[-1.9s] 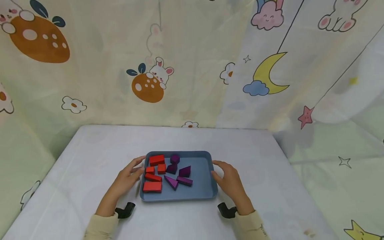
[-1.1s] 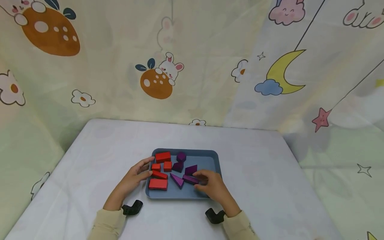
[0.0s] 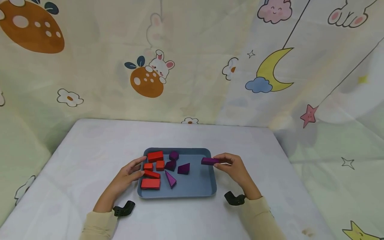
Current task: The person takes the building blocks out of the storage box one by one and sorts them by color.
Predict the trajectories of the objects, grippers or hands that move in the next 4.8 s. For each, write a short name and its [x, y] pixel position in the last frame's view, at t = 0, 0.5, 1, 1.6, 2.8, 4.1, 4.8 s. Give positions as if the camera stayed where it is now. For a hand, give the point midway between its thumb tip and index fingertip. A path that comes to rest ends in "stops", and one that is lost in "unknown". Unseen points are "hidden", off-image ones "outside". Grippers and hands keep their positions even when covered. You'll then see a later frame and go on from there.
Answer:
purple rectangular bar block: [210, 161] [221, 155] stops
purple trapezoid block: [184, 169] [184, 169] [184, 169] [184, 169] [184, 168] [206, 157] [232, 151]
right hand: [215, 163] [226, 156] [223, 155] [227, 151] [188, 169] [210, 157] [237, 149]

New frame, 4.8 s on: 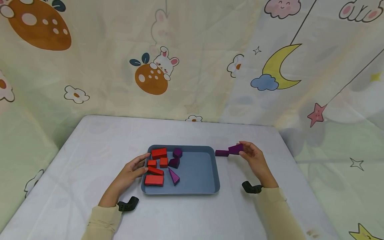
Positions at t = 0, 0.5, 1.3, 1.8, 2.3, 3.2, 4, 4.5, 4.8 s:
long purple wedge block: [174, 176] [174, 176] [174, 176] [174, 176] [174, 176] [174, 176] [175, 172] [191, 168] [208, 164]
right hand: [241, 148] [243, 150] [246, 148] [234, 153] [213, 161] [178, 174] [178, 176] [196, 171] [216, 166]

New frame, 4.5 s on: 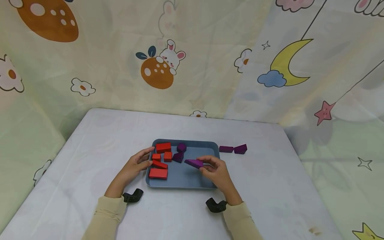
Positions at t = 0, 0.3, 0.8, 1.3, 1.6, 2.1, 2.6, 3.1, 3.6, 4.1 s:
long purple wedge block: [195, 163] [213, 160] [245, 149] [258, 145] [257, 147] [255, 150] stops
right hand: [201, 166] [220, 162] [251, 148] [265, 145] [263, 147] [260, 149] [262, 144] [238, 144] [214, 149] [195, 153]

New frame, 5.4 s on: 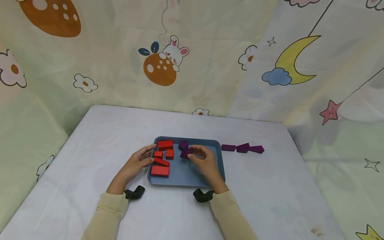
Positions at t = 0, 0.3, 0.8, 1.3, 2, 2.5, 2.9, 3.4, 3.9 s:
purple tapered block: [186, 153] [200, 150] [226, 148] [254, 146] [274, 146] [272, 150] stops
right hand: [191, 152] [204, 149] [232, 145] [260, 144] [280, 143] [279, 147] [281, 145] [270, 140] [244, 140]

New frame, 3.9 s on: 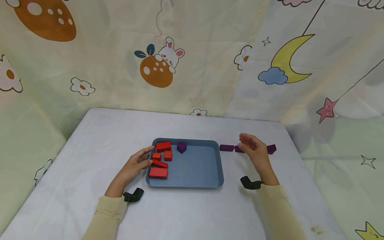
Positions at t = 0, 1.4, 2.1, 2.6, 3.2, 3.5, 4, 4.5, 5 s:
purple pentagonal block: [182, 147] [182, 147] [183, 149] [198, 144] [236, 143] [253, 144] [279, 141] [282, 146] [280, 149]
right hand: [241, 140] [188, 146] [185, 149] [200, 143] [239, 143] [257, 142] [284, 140] [286, 144] [284, 148]

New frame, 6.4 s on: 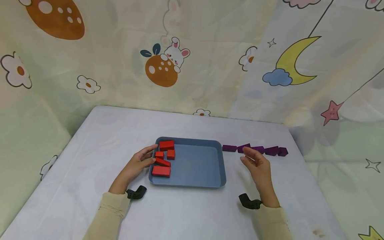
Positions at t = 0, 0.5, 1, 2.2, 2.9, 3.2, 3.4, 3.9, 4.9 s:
large red rectangular block: [161, 171] [161, 171] [161, 171] [164, 169] [198, 159] [218, 156] [229, 154] [235, 156] [230, 158]
right hand: [244, 153] [213, 159] [183, 165] [170, 170] [205, 160] [226, 157] [236, 155] [243, 157] [232, 154]

